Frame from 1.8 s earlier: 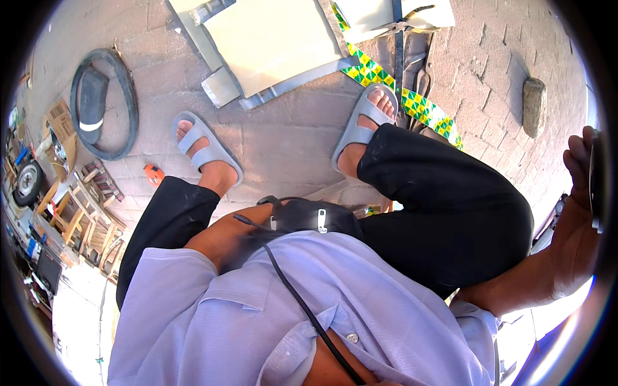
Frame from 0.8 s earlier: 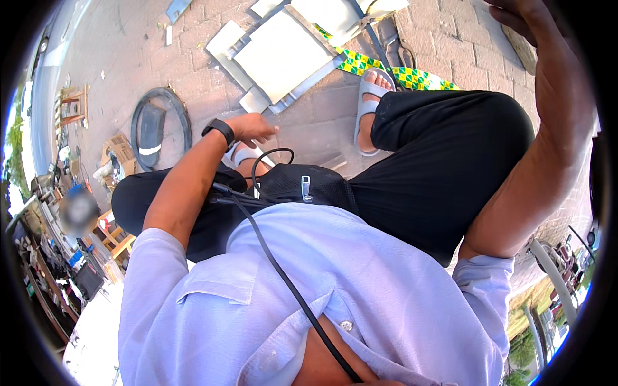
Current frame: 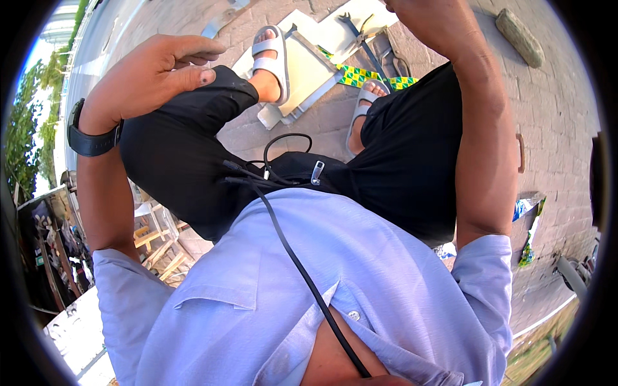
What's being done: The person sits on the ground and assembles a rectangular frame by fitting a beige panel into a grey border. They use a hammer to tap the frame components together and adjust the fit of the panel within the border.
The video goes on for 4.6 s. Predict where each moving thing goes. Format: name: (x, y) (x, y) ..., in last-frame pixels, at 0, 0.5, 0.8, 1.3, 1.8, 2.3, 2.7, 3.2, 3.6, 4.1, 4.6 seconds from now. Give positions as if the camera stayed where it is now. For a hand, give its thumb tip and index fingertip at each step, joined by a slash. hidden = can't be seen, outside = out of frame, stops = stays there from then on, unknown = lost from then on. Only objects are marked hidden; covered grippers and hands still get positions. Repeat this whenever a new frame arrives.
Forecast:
left hand: (205, 74)/(219, 50) (254, 54)/(267, 38) (229, 56)/(250, 36) (196, 71)/(201, 72) (288, 133)/(291, 137) (291, 126)/(294, 130) (283, 124)/(291, 129) (287, 125)/(292, 130) (290, 123)/(295, 131) (283, 121)/(289, 128) (285, 119)/(290, 126)
right hand: outside (401, 5)/(408, 1) (377, 28)/(379, 18) (352, 98)/(358, 93) (335, 105)/(340, 107) (332, 92)/(334, 96) (336, 85)/(341, 92) (336, 86)/(341, 92) (336, 85)/(341, 91) (346, 77)/(357, 81) (342, 78)/(350, 79)

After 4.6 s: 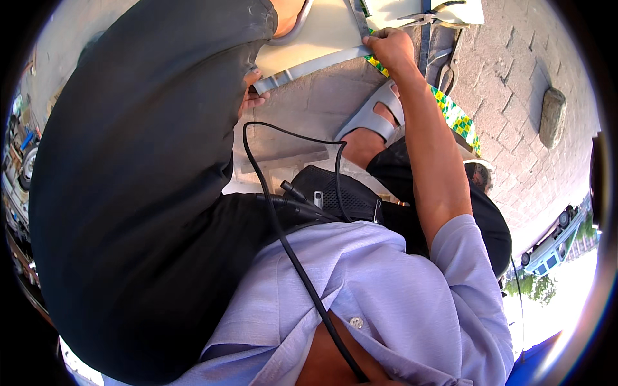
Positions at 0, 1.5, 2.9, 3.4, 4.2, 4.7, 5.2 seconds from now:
left hand: (260, 72)/(263, 78) (269, 72)/(270, 77) (270, 69)/(272, 74) (270, 69)/(275, 75) (270, 69)/(272, 73) (274, 67)/(275, 72) (276, 68)/(275, 77)
right hand: (364, 39)/(371, 41) (352, 48)/(358, 52) (348, 48)/(350, 52) (303, 63)/(305, 70) (291, 65)/(299, 68) stops

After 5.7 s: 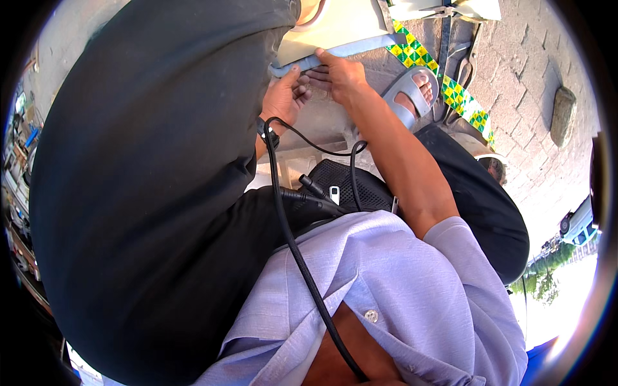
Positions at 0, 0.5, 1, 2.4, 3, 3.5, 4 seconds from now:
left hand: (295, 66)/(300, 73) (288, 56)/(293, 66) (285, 57)/(291, 67) (305, 84)/(301, 96) (288, 83)/(292, 49) (289, 83)/(293, 51) (290, 75)/(293, 42)
right hand: (317, 52)/(317, 59) (317, 49)/(317, 58) (362, 38)/(362, 46) (335, 49)/(336, 62) (332, 50)/(331, 67) (328, 39)/(328, 55) (305, 58)/(308, 72)

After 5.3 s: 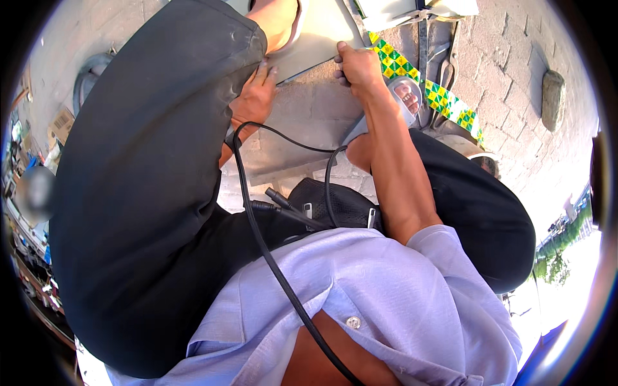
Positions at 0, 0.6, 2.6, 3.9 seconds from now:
right hand: (339, 42)/(337, 59) (309, 64)/(312, 73) (269, 99)/(283, 97) (268, 93)/(287, 98)

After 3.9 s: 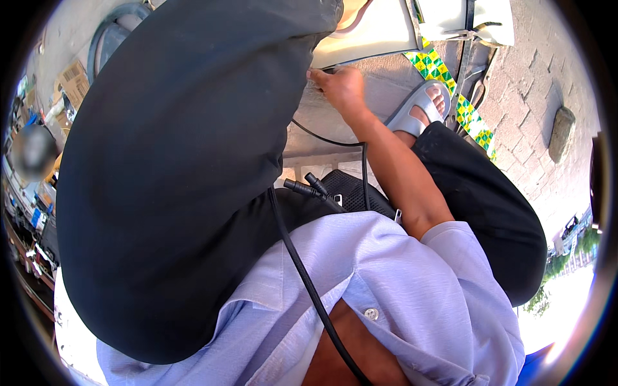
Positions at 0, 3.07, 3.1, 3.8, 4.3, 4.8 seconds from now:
beige panel with grey metal border: (373, 31) (366, 33) (366, 32) (371, 26) (370, 19) (358, 17)
right hand: (309, 76)/(325, 84) (348, 69)/(356, 74) (351, 67)/(358, 72) (370, 51)/(373, 57) (366, 49)/(373, 59) (393, 48)/(387, 48)

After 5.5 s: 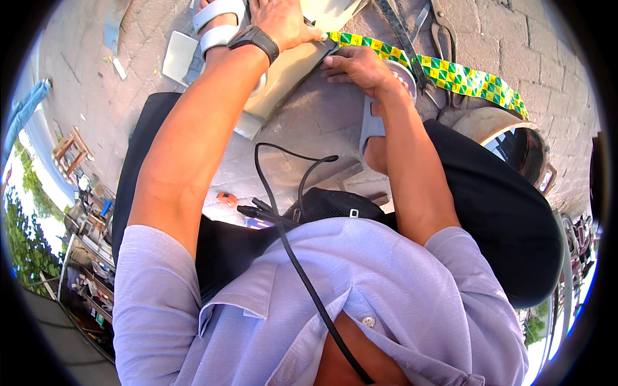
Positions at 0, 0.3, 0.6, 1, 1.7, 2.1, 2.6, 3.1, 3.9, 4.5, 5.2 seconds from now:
beige panel with grey metal border: (282, 66) (281, 67) (282, 68) (282, 69) (284, 72) (284, 72) (278, 70) (276, 69) (279, 57) (282, 52) (288, 49)
left hand: (321, 33)/outside (322, 37)/outside (322, 38)/outside (323, 37)/outside (323, 37)/outside (322, 33)/outside (310, 49)/outside (311, 54)/(293, 1) (293, 95)/(273, 93) (290, 88)/(274, 102) (283, 98)/(293, 109)
right hand: (327, 59)/(325, 60) (330, 57)/(325, 60) (332, 56)/(327, 59) (334, 54)/(327, 56) (331, 51)/(327, 55) (328, 48)/(328, 53) (326, 46)/(329, 53) (318, 54)/(321, 59) (296, 77)/(303, 78) (298, 78)/(313, 85) (292, 89)/(304, 88)

